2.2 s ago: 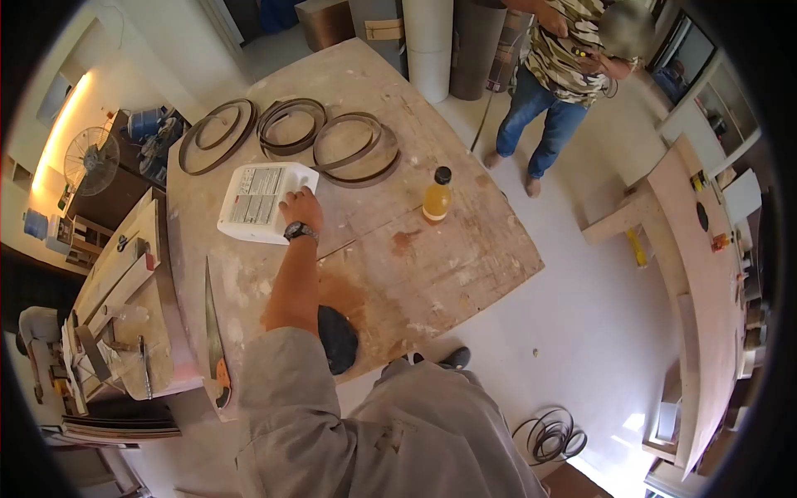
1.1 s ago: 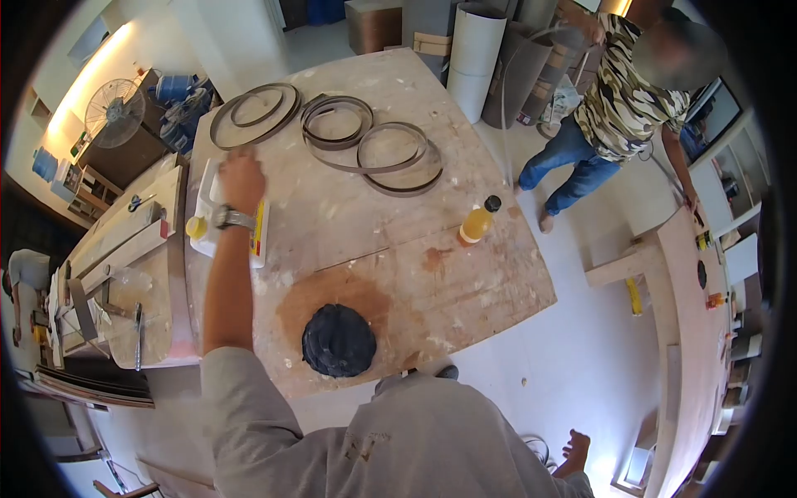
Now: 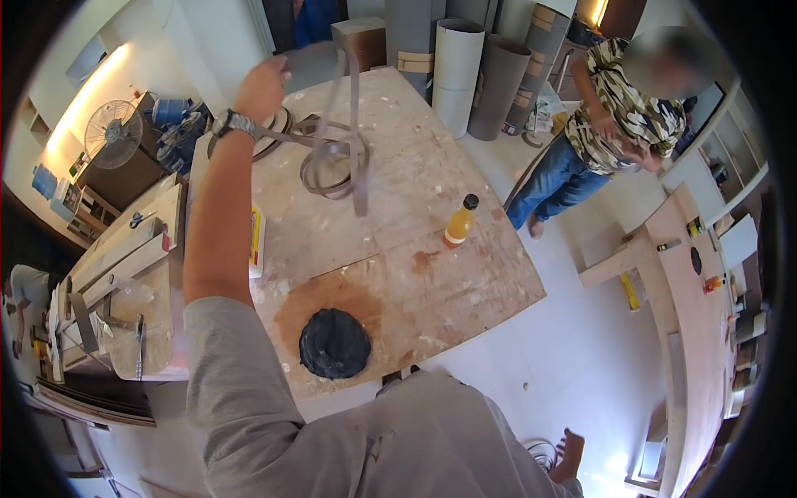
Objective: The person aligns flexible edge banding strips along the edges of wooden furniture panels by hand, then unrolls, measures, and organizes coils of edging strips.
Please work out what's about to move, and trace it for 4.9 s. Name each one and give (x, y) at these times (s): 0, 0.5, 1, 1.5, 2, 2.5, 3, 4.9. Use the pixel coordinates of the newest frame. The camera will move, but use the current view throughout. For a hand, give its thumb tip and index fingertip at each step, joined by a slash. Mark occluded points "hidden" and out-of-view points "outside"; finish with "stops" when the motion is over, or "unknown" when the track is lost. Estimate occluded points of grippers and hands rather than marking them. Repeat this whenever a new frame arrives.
coiled brown edge banding strips: (330, 131) (312, 135) (317, 129) (308, 143) (300, 142) (307, 140) (315, 144) (353, 177)
left hand: (285, 72)/(285, 64) (249, 16)/(245, 6) outside (219, 25)/(217, 12) (212, 40)/(213, 27) (223, 45)/(223, 33) (244, 44)/(245, 33) (341, 97)/(326, 87)
right hand: (567, 431)/(564, 438) (550, 440)/(549, 441) (556, 428)/(554, 431) (553, 430)/(551, 433) (553, 428)/(552, 430) (553, 430)/(552, 433) (552, 432)/(550, 436) outside

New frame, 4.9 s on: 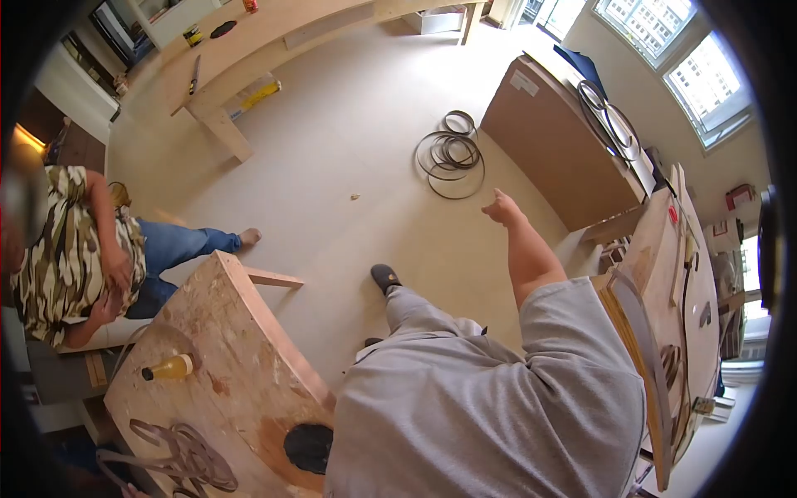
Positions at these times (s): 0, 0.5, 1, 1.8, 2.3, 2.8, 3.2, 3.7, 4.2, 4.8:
coiled brown edge banding strips: (181, 454) hidden hidden outside outside outside (222, 474) (211, 497) (234, 476) (203, 493)

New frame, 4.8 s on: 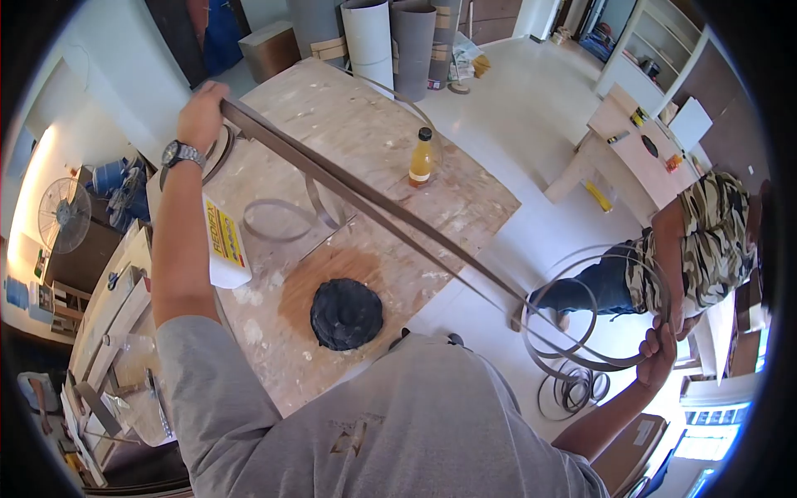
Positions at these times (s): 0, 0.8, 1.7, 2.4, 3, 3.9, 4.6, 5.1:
coiled brown edge banding strips: (398, 218) (337, 260) (426, 260) (415, 244) (388, 267) (358, 261) (383, 275) (379, 269)
left hand: (215, 103)/(226, 91) (246, 132)/(249, 125) (394, 338)/(393, 337) (405, 345)/(403, 346) (384, 390)/(387, 391) (411, 399)/(414, 397) (486, 399)/(486, 400) (476, 415)/(482, 417)
right hand: (667, 326)/(665, 310) (627, 314)/(622, 308) (606, 243)/(595, 230) (601, 212)/(582, 195) (537, 154)/(530, 152) (391, 119)/(372, 121) (377, 151)/(351, 157) (377, 143)/(350, 148)

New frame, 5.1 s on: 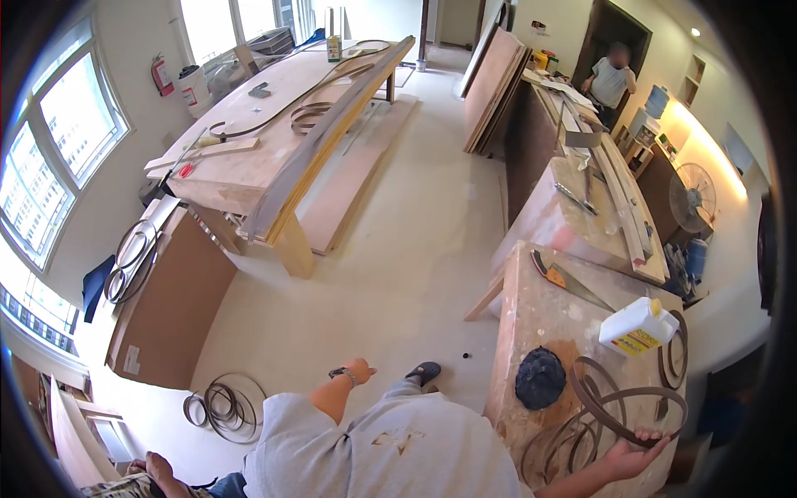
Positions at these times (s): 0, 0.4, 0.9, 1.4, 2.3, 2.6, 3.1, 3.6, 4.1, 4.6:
coiled brown edge banding strips: (605, 412) (602, 412) (607, 412) (630, 417) (642, 392) (639, 386) (640, 414) (626, 416) (577, 437) (525, 431)
left hand: (373, 373)/(363, 372) (361, 378)/(358, 378) (389, 346)/(389, 356) (528, 485)/outside (609, 192)/(636, 176) (602, 195)/(634, 189) (561, 336)/(559, 339) (597, 372)/(591, 390) (638, 378)/(637, 379) (686, 362)/(689, 366)
right hand: (667, 438)/(670, 425) (665, 438)/(668, 426) (665, 439)/(669, 425) (676, 459)/(681, 443) (680, 462)/(689, 442) (681, 455)/(689, 435) (654, 497)/(666, 482) (636, 490)/(645, 486) outside (273, 463)/(275, 459)

